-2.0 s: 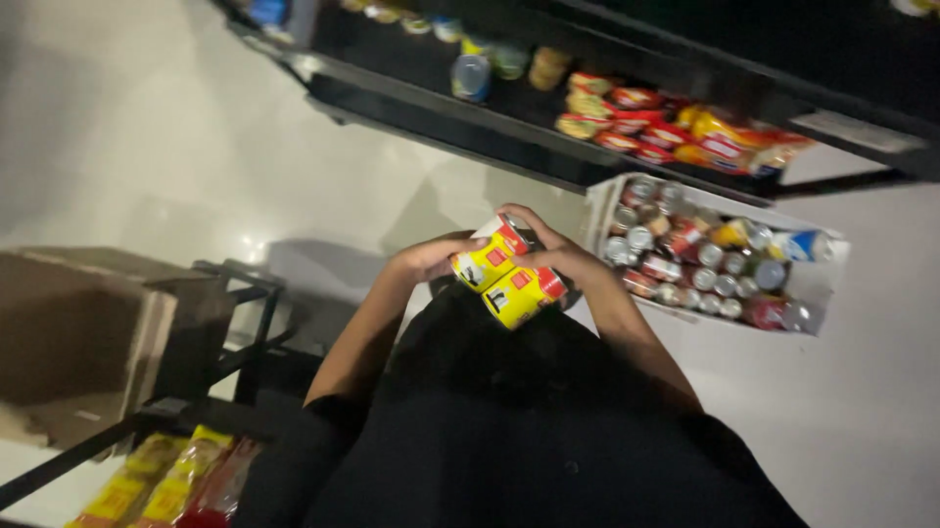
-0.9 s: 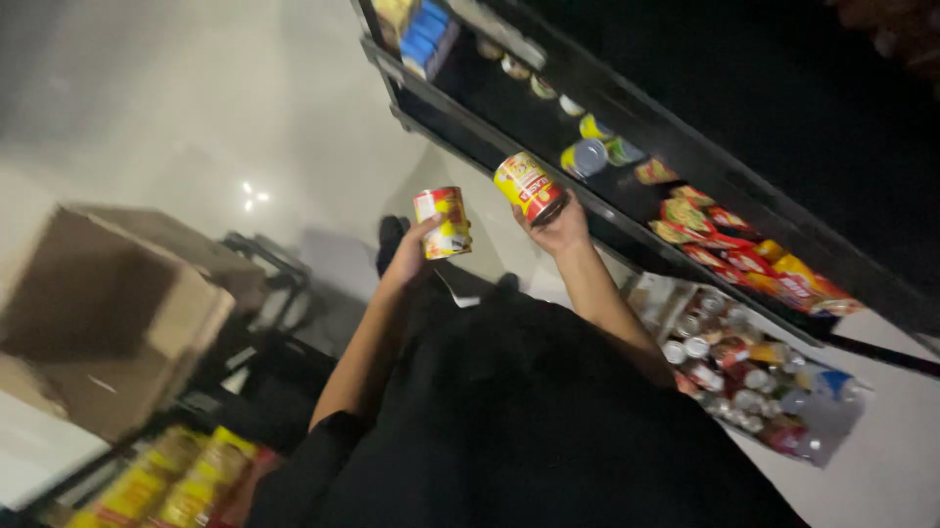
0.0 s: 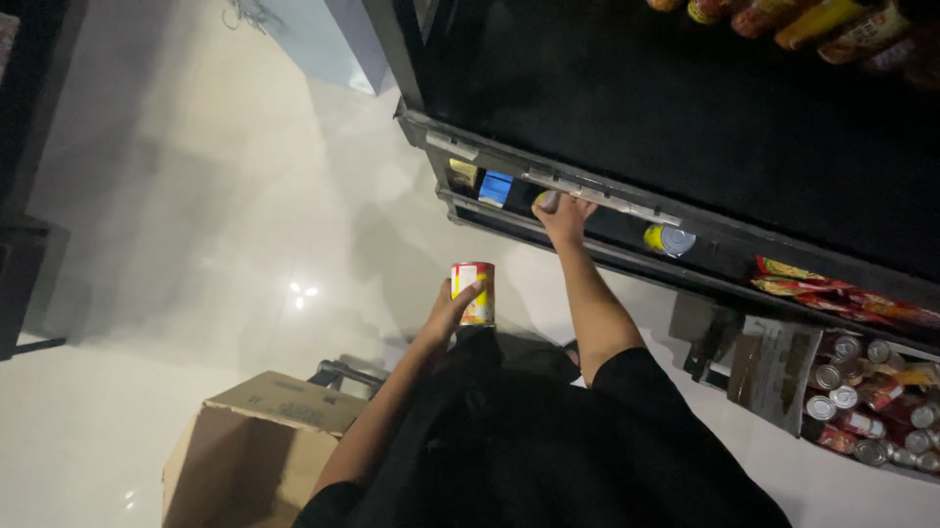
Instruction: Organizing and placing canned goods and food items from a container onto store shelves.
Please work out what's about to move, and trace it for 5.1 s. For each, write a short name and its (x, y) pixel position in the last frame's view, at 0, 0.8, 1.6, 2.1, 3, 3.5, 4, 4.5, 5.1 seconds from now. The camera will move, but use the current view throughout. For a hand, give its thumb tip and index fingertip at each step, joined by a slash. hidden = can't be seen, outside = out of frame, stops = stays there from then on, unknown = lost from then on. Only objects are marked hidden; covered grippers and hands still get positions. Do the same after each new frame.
yellow and red Claro can: (548, 202) (547, 181) stops
yellow and red Claro can: (472, 293) (479, 285) (544, 280) (580, 227) (573, 198) stops
left hand: (476, 282)/(469, 280) (486, 279)/(473, 276) (533, 314)/(532, 264) (530, 290)/(514, 244) (511, 308)/(506, 278) (533, 345)/(536, 322) (649, 419)/(664, 399) (724, 443)/(740, 427) (857, 425)/(872, 414)
right hand: (532, 206)/(568, 178) (540, 208)/(539, 189) (559, 314)/(556, 258) (561, 237)/(594, 216) (565, 196)/(578, 184) (570, 340)/(565, 331) (687, 434)/(685, 425) (815, 521)/(813, 512) outside

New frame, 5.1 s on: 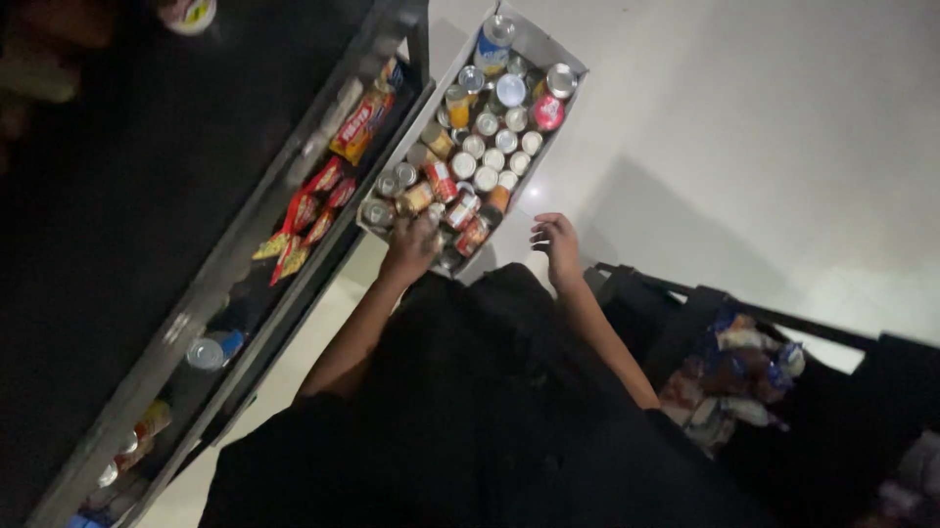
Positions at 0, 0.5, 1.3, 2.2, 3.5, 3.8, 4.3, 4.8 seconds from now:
blue and white can: (495, 44) (495, 44) (493, 37) (468, 201) (232, 463) (179, 462) (144, 450) (166, 372)
green can: (510, 91) (510, 91) (510, 91) (538, 78) (261, 338) (226, 313) stops
left hand: (436, 245)/(426, 231) (481, 147)/(462, 121) (516, 36)/(474, 31) (470, 208)/(448, 206) (222, 485)/(240, 467) (178, 467)/(184, 469) (141, 454)/(152, 451) (172, 356)/(156, 373)
right hand: (545, 228)/(536, 222) (567, 114)/(563, 108) (548, 64)/(542, 47) (552, 64)/(558, 49) (269, 366)/(234, 339) (241, 336)/(190, 333) (240, 325)/(193, 339) (241, 382)/(204, 370)

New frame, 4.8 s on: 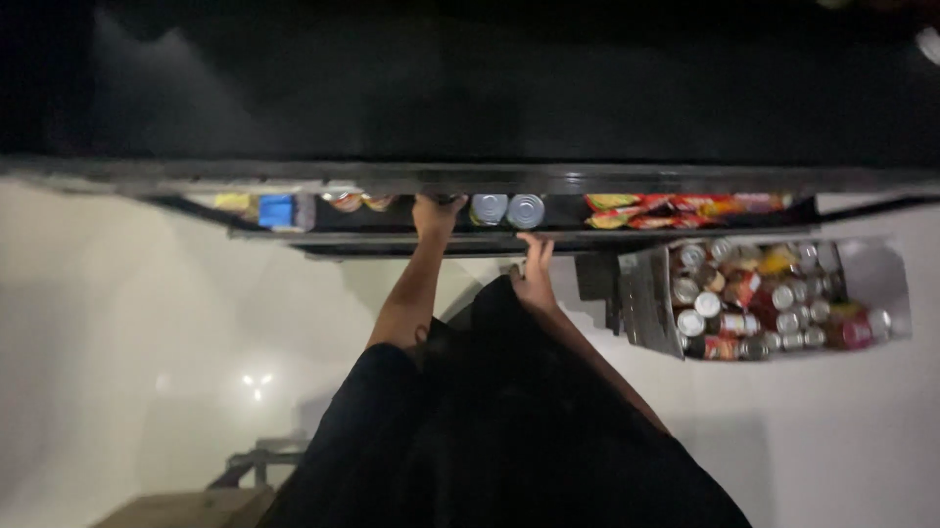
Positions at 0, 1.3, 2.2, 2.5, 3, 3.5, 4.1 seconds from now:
yellow can with red band: (877, 323) (877, 323) (877, 323) (877, 323) (877, 323) (848, 307) (937, 313)
left hand: (465, 196)/(432, 191) (513, 372)/(516, 368) (665, 344)/(666, 341) (740, 332)/(740, 327) (784, 347)/(784, 335) (777, 365)/(766, 358) (793, 360)/(777, 348)
right hand: (518, 266)/(524, 232) (570, 394)/(583, 371) (768, 381)/(769, 372) (832, 371)/(838, 362) (879, 337)/(900, 318) (850, 324)/(873, 295) outside

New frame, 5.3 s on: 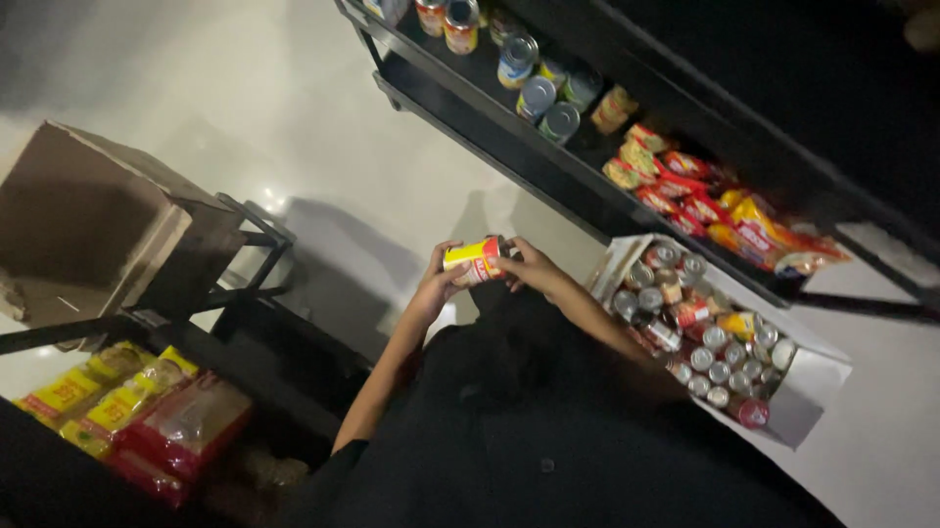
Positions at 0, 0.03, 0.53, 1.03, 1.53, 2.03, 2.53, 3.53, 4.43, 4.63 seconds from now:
yellow can with red band: (477, 261) (477, 251) (473, 130) (462, 46) (482, 48) (487, 79) (494, 60) stops
left hand: (465, 262)/(459, 244) (464, 255)/(459, 238) (422, 157)/(431, 152) (379, 115)/(389, 121) (382, 119)/(392, 126) (380, 135)/(389, 141) (425, 169)/(429, 169) (529, 139)/(533, 110) (503, 251)/(529, 250) (570, 286)/(596, 285)
right hand: (494, 261)/(499, 247) (493, 253)/(498, 240) (468, 155)/(494, 125) (453, 74)/(484, 49) (473, 70)/(507, 48) (500, 76)/(509, 91) (521, 157)/(528, 152) (547, 165)/(583, 147) (533, 356)/(547, 351) (594, 385)/(606, 384)

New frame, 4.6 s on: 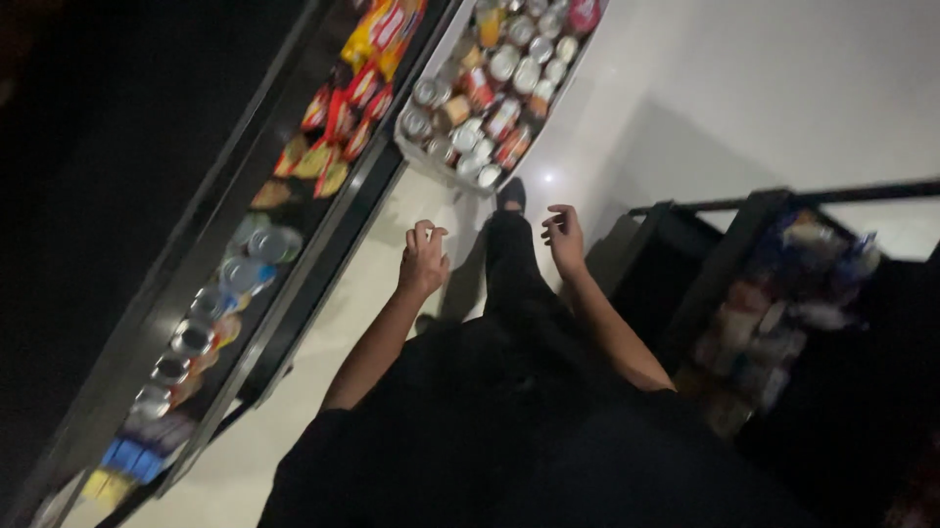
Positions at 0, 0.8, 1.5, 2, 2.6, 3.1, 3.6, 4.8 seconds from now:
jar with red lid: (585, 13) (570, 26) (565, 83) (435, 173) (285, 228) (292, 225) stops
left hand: (444, 258)/(441, 231) (532, 131)/(524, 102) (560, 63)/(533, 28) (448, 177)/(402, 140) (325, 302)/(283, 296) (343, 296)/(310, 285) (450, 225)/(434, 203) (534, 53)/(532, 27)
right hand: (551, 222)/(549, 208) (574, 30)/outside (604, 29)/(577, 40) (439, 190)/(422, 140) (293, 242)/(257, 218) (304, 232)/(278, 215) (487, 217)/(473, 197) (553, 39)/(551, 20)

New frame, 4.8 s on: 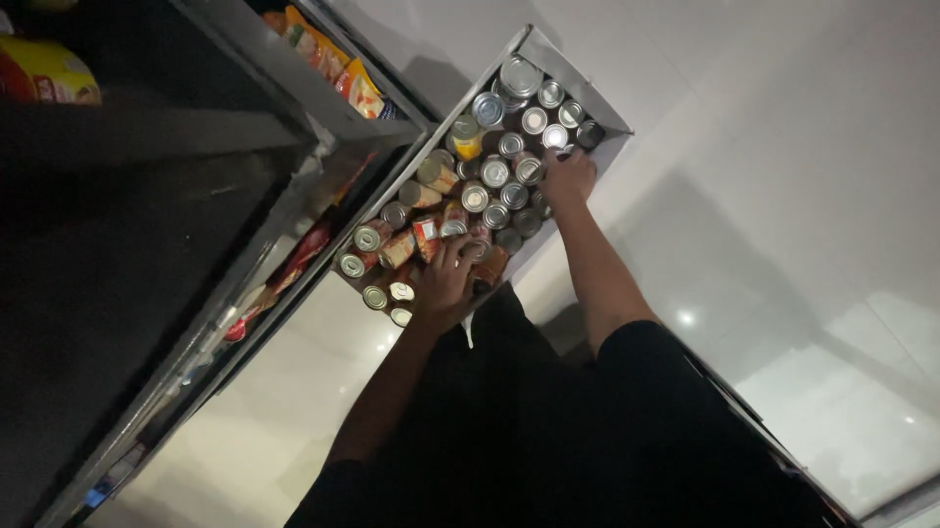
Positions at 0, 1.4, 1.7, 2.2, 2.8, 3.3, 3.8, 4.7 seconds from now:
jar with red lid: (560, 161) (301, 394) (211, 408) (195, 359) (201, 354) (211, 334) stops
left hand: (474, 276)/(480, 244) (286, 429)/(259, 407) (220, 452)/(165, 451) (206, 484)/(167, 481) (219, 464)/(188, 455) (278, 428)/(257, 414) (399, 377)/(391, 351) (429, 340)/(425, 320)
right hand: (542, 181)/(549, 153) (284, 403)/(299, 377) (215, 428)/(198, 394) (194, 370)/(180, 353) (211, 352)/(173, 340) (305, 413)/(276, 403) (475, 364)/(469, 346) (535, 285)/(530, 276)

